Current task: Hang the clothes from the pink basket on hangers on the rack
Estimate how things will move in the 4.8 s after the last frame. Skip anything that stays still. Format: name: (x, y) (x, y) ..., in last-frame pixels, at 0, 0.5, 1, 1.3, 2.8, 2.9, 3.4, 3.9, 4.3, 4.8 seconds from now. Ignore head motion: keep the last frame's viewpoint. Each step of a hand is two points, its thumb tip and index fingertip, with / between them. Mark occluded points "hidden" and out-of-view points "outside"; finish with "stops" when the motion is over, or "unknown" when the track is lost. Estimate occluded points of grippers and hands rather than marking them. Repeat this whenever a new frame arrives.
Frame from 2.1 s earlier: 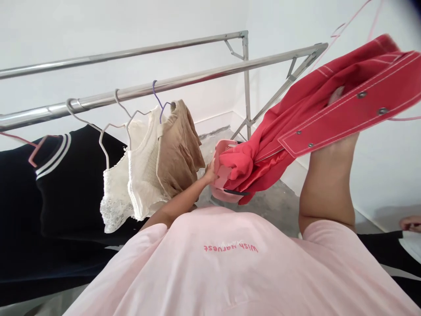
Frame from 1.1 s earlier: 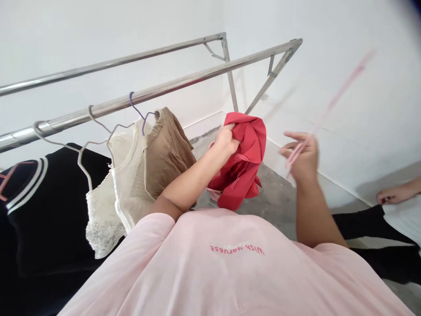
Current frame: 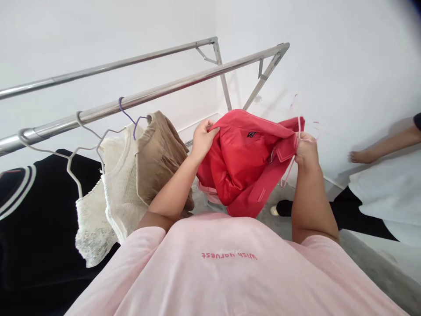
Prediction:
red jacket: (247, 160) (227, 177) (242, 162) (260, 171) (264, 168) (274, 167) (331, 158) (263, 155) (267, 148) (247, 154)
light pink hanger: (296, 145) (281, 176) (271, 194) (309, 192) (290, 170) (303, 161) (356, 99) (315, 91) (325, 72) (258, 98)
left hand: (219, 130)/(220, 129) (224, 141)/(228, 140) (259, 116)/(263, 113) (256, 130)/(261, 127) (249, 149)/(245, 150) (252, 155)/(245, 154) (247, 183)/(252, 172) (229, 143)/(228, 147) (243, 106)/(238, 111) (227, 103)/(221, 109)
right hand: (290, 129)/(290, 138) (282, 181)/(278, 189) (271, 200)/(268, 210) (312, 199)/(309, 209) (310, 153)/(311, 163) (326, 146)/(328, 157) (346, 92)/(341, 107) (325, 85)/(302, 106) (329, 61)/(319, 73) (286, 126)/(280, 121)

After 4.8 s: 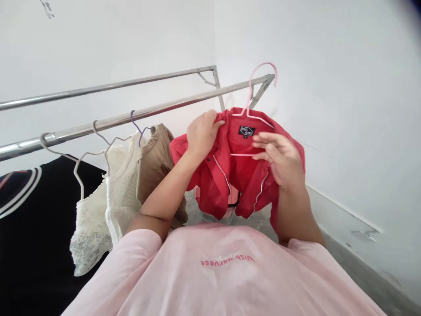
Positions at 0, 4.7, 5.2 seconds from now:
tan garment on purple hanger: (158, 165) (154, 193) (150, 178)
left hand: (223, 119)/(218, 124) (134, 154)/(134, 150) (130, 136)/(138, 144)

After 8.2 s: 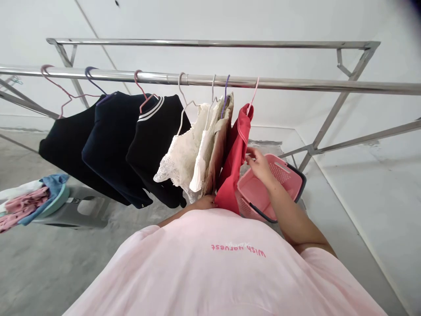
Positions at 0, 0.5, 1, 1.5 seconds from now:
left hand: (220, 206)/(223, 203) (227, 182)/(229, 172) (218, 172)/(225, 167) (216, 160)/(218, 159)
right hand: (245, 155)/(243, 149) (244, 141)/(239, 137) (248, 127)/(248, 131) (255, 112)/(255, 116)

